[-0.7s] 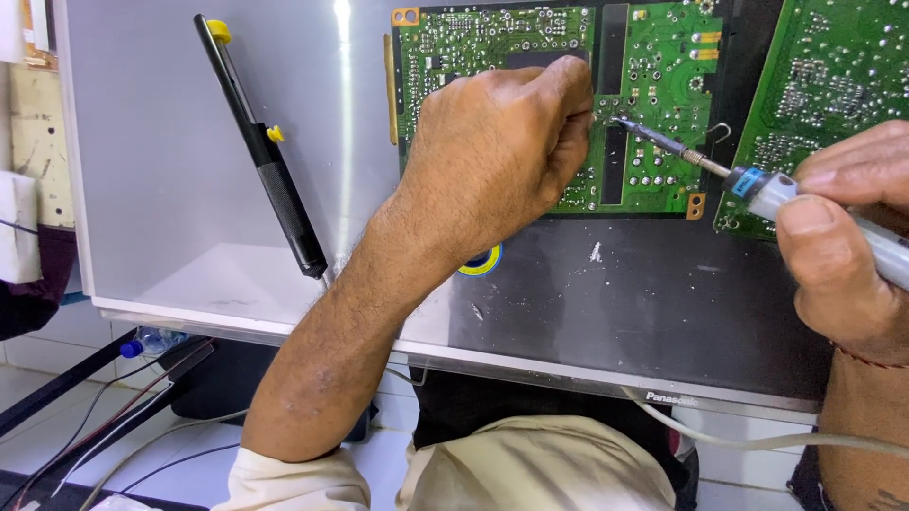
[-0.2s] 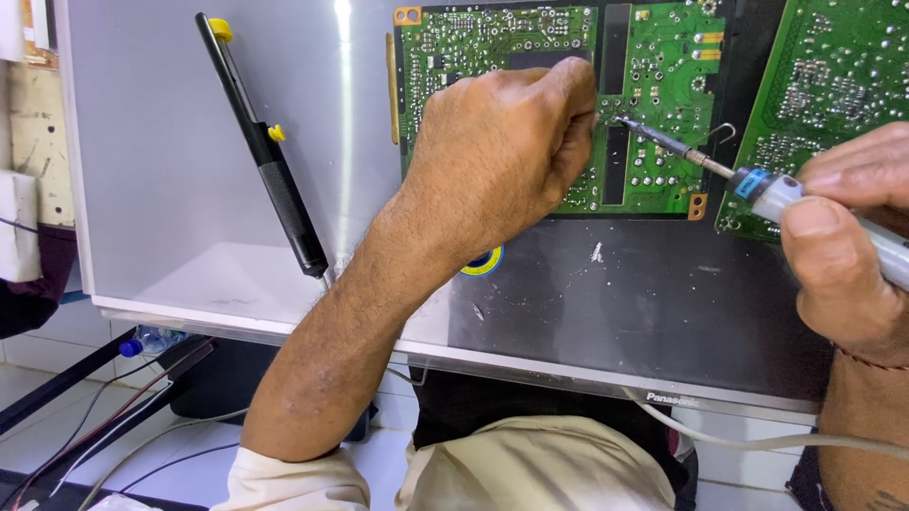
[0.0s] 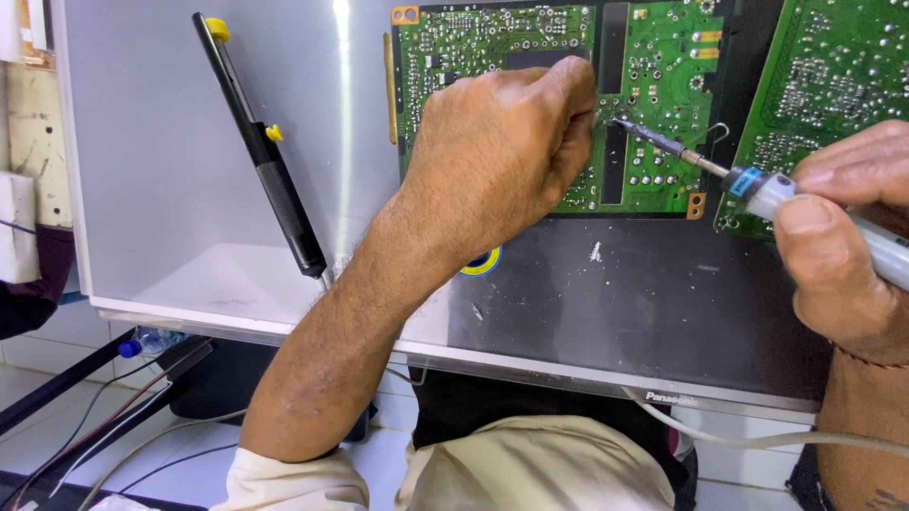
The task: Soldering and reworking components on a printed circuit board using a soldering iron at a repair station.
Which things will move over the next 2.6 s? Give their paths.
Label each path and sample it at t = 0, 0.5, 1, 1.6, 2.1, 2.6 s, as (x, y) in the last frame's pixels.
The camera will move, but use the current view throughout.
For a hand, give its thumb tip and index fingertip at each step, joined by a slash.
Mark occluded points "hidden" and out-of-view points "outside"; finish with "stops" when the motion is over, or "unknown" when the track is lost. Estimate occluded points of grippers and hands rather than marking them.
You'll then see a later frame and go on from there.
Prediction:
soldering iron with grey and blue handle: (744, 183) (750, 185) (760, 183) (753, 184) (751, 184) (778, 168)
right hand: (802, 200)/(814, 190) (807, 206)/(815, 193) (838, 239)/(827, 192) (811, 209)/(821, 192) (807, 202)/(817, 190) (866, 156)/(892, 175)

